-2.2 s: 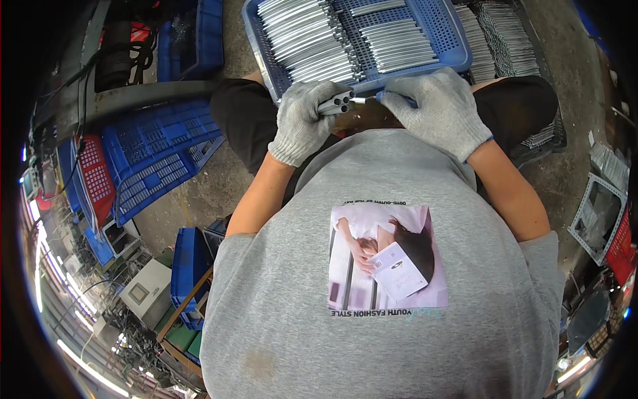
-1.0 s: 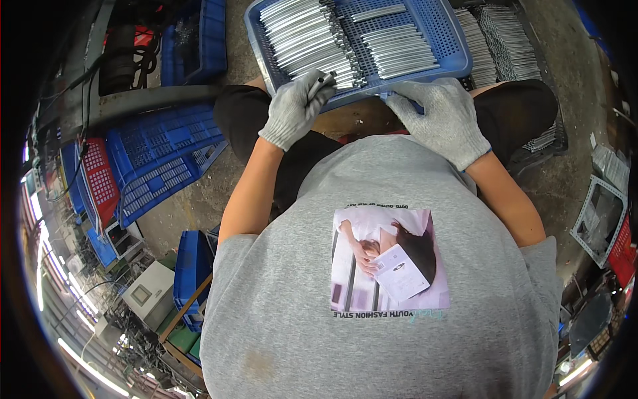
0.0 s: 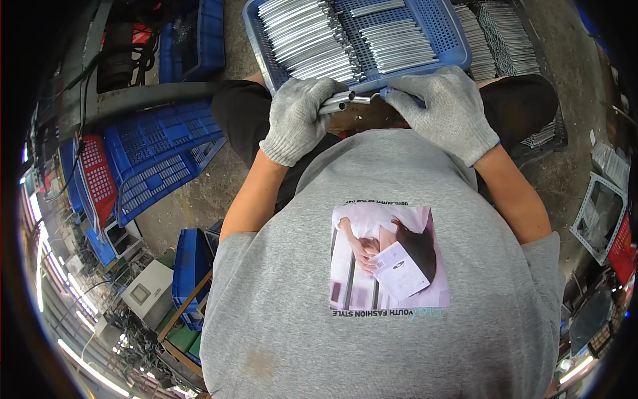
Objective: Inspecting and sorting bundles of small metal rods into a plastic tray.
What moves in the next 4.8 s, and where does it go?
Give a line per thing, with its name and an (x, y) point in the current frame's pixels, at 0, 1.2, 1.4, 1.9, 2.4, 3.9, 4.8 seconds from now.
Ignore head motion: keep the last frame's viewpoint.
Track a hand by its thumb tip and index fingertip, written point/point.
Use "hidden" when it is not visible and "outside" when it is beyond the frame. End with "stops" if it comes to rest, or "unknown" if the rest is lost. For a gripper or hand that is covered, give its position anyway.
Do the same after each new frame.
blue-handled deburring tool: (387, 93) (388, 88) (389, 90) (386, 93) (385, 102) (378, 59) (367, 74)
bundle of silver metal tubes: (330, 102) (318, 77) (321, 77) (325, 91) (330, 98) (324, 58) (305, 74)
left hand: (335, 105)/(339, 92) (321, 82)/(318, 75) (321, 81)/(317, 75) (331, 98)/(336, 90) (344, 104)/(347, 94) (322, 65)/(327, 52) (316, 78)/(320, 74)
right hand: (396, 97)/(399, 96) (394, 92)/(396, 89) (395, 95)/(398, 90) (392, 97)/(394, 91) (393, 103)/(397, 99) (383, 60)/(388, 56) (370, 73)/(375, 72)

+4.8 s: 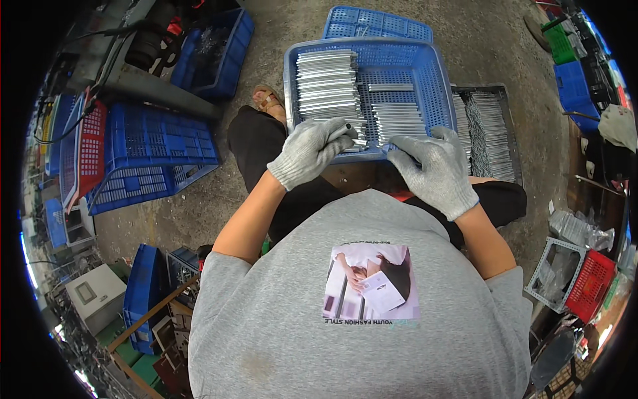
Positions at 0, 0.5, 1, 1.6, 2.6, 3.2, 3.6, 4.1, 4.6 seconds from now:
blue-handled deburring tool: (390, 149) (386, 150) (387, 149) (387, 141) (401, 149) (398, 149) (394, 154) (393, 155) (427, 145)
bundle of silver metal tubes: (337, 134) (339, 143) (341, 142) (340, 142) (349, 139) (353, 140) (354, 141) (353, 143) (331, 138)
left hand: (345, 140)/(348, 138) (354, 142)/(352, 135) (350, 145)/(352, 136) (352, 141)/(354, 133) (361, 147)/(359, 142) (368, 151)/(370, 141) (368, 152)/(369, 141) (368, 154)/(368, 143) (343, 143)/(341, 134)
right hand: (394, 149)/(395, 148) (391, 152)/(393, 153) (392, 149)/(394, 150) (393, 151)/(391, 148) (405, 155)/(405, 148) (405, 154)/(404, 150) (404, 159)/(402, 155) (400, 159)/(400, 155) (429, 147)/(430, 146)

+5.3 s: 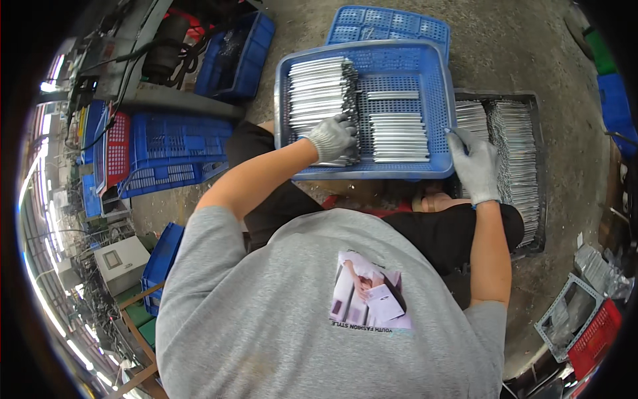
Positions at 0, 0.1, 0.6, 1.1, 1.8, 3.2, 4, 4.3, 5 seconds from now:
blue-handled deburring tool: (451, 132) (450, 129) (448, 119) (446, 117) (447, 117) hidden (360, 179) stops
bundle of silver metal tubes: hidden hidden hidden (400, 129) (362, 103) (374, 134) (300, 150) (305, 159) (301, 173)
left hand: (349, 148)/(351, 137) (357, 146)/(360, 134) (397, 124)/(395, 95) (396, 139)/(395, 125) (367, 96)/(357, 99) (371, 155)/(386, 142) (304, 169)/(310, 159) (304, 179)/(313, 169) (302, 181)/(312, 169)
right hand: (452, 136)/(456, 133) (450, 134)/(454, 130) (449, 126)/(453, 121) (445, 123)/(449, 119) (447, 123)/(451, 122) (375, 150)/(358, 143) (362, 184)/(368, 175) (362, 185)/(367, 182) (364, 189)/(369, 184)

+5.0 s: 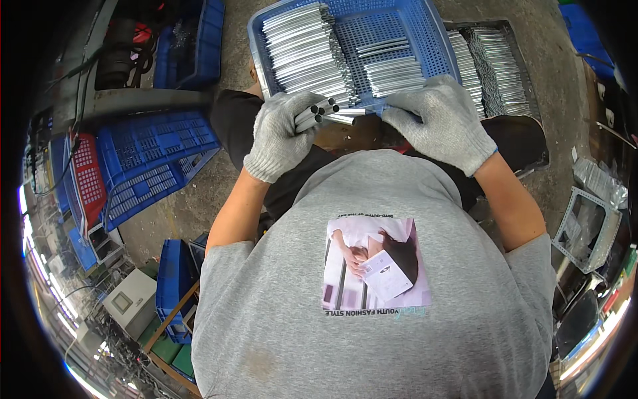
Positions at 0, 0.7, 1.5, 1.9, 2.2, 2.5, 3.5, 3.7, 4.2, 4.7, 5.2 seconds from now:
bundle of silver metal tubes: (312, 116) (310, 118) (312, 94) (315, 104) (319, 107) (321, 114) (311, 113) (314, 94) (313, 92) (321, 108) (322, 116)
left hand: (314, 125)/(324, 106) (317, 121)/(322, 110) (316, 105)/(316, 93) (315, 117)/(322, 108) (321, 119)/(327, 112) (319, 118)/(326, 103) (322, 117)/(322, 104) (318, 104)/(315, 95) (318, 104)/(317, 94) (324, 120)/(329, 113) (328, 123)/(343, 105)
right hand: (393, 111)/(394, 108) (385, 118)/(385, 114) (392, 108)/(396, 104) (387, 115)/(388, 113) (389, 115)/(389, 111) (387, 115)/(387, 111) (378, 112)/(386, 117) (385, 104)/(390, 106) (388, 111)/(391, 112) (385, 118)/(391, 123) (386, 120)/(387, 121)

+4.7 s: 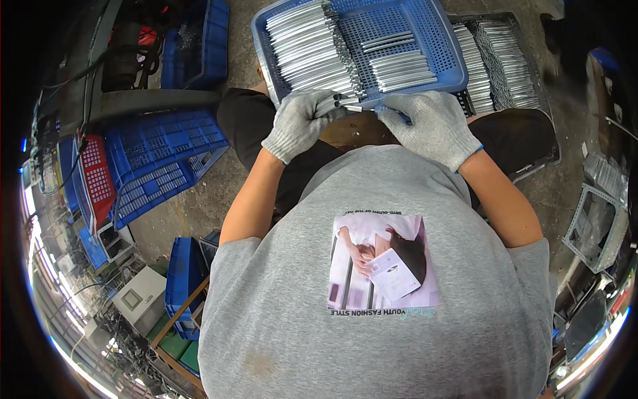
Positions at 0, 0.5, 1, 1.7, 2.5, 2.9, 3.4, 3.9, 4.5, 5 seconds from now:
blue-handled deburring tool: (382, 108) (380, 107) (377, 110) (381, 90) (389, 89) (386, 103) (384, 106) (381, 110) (377, 107) (382, 95)
bundle of silver metal tubes: (326, 104) (327, 111) (326, 114) (325, 102) (318, 82) (323, 98) (330, 104) (328, 111) (324, 112) (321, 89)
left hand: (330, 116)/(335, 109) (333, 118)/(347, 100) (333, 119)/(347, 105) (331, 102)/(338, 85) (324, 95)/(323, 82) (328, 106)/(328, 99) (334, 110)/(335, 95) (329, 114)/(337, 99) (326, 108)/(336, 98) (315, 92)/(318, 82)
right hand: (390, 112)/(397, 117) (392, 113)/(393, 115) (392, 112)/(392, 114) (380, 93)/(383, 96) (393, 98)/(393, 91) (396, 108)/(394, 103) (393, 111)/(393, 110) (390, 114)/(392, 114) (385, 112)/(388, 110) (388, 102)/(391, 101)

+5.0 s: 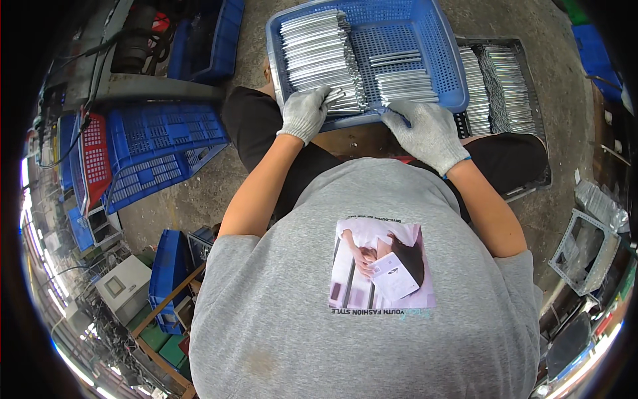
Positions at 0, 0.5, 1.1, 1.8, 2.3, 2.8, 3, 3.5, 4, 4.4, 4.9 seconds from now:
bundle of silver metal tubes: (327, 98) (331, 103) (340, 114) (342, 119) (340, 119) (331, 86) (333, 82) (343, 100) (347, 107) (344, 111) (342, 113)
left hand: (320, 101)/(325, 91) (330, 108)/(342, 99) (341, 121)/(350, 114) (340, 124)/(353, 113) (338, 122)/(351, 112) (328, 88)/(328, 82) (330, 87)/(329, 79) (354, 110)/(348, 100) (364, 121)/(360, 109) (357, 118)/(362, 108) (355, 118)/(364, 110)
right hand: (391, 118)/(394, 117) (396, 118)/(400, 120) (400, 120)/(402, 119) (394, 123)/(402, 131) (392, 124)/(398, 128) (394, 114)/(400, 116) (401, 117)/(406, 119) (401, 117)/(404, 120) stops

